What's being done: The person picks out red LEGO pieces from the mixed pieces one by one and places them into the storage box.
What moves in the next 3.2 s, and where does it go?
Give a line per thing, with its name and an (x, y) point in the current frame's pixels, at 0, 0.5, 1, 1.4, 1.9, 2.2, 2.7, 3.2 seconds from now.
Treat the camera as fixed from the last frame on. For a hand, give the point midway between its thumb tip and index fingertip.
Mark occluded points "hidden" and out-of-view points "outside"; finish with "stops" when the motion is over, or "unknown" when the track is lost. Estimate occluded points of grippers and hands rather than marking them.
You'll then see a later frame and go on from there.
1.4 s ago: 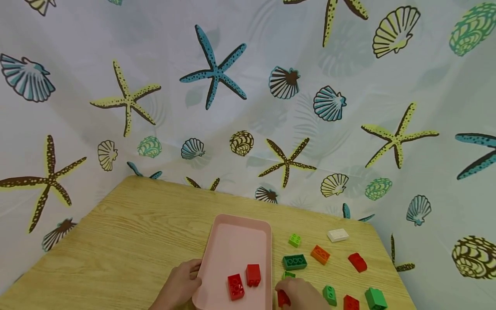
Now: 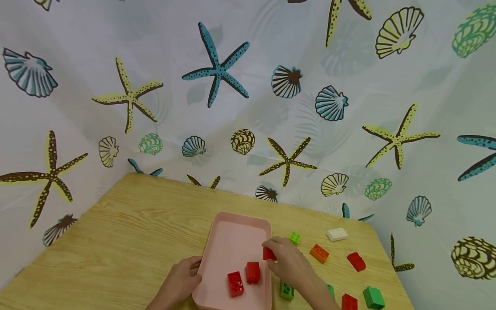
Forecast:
small square red LEGO brick: (269, 253) (261, 252) stops

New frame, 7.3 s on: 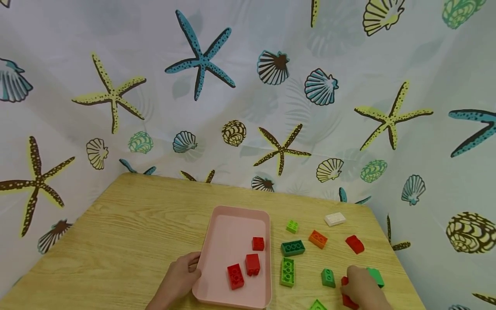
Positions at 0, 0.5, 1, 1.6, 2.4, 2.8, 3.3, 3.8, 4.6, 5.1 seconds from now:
long red LEGO brick: hidden hidden (341, 270) (317, 263) (293, 252) (281, 250) (268, 249) (253, 247) (235, 248) (223, 254)

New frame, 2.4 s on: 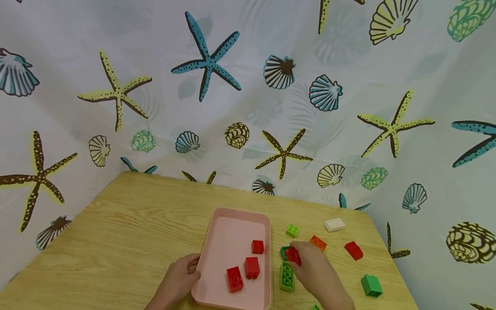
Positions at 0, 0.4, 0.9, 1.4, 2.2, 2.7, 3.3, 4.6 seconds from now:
long red LEGO brick: (294, 257) (282, 254) (269, 252) (254, 250) (236, 251) (224, 256) (214, 268) (210, 276)
right hand: (288, 251) (277, 248) (264, 247) (252, 245) (235, 245) (223, 251) (214, 262) (212, 275)

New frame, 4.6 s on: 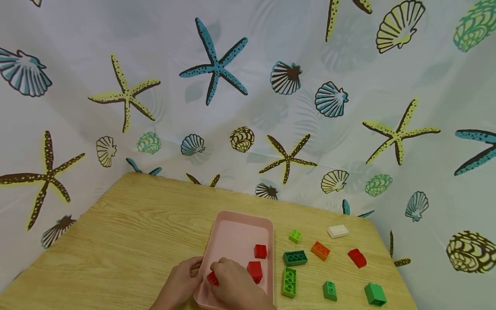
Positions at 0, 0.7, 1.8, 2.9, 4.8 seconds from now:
right hand: (216, 277) (215, 278) (220, 275) (261, 301) unknown

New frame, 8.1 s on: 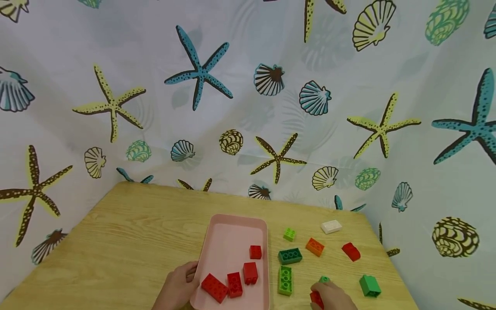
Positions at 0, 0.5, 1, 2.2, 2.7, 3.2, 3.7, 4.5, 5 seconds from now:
small red LEGO piece: (316, 300) (295, 277) (270, 266) (229, 268) (222, 265) (218, 266) (213, 265) stops
right hand: (308, 294) (288, 273) (264, 261) (229, 264) (222, 260) (218, 261) (215, 260) stops

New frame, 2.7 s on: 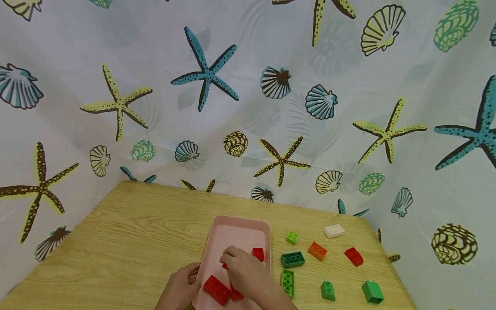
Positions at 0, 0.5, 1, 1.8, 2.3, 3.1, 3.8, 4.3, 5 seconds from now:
small red LEGO piece: (226, 266) (221, 266) (217, 265) (216, 267) (215, 268) hidden hidden hidden hidden

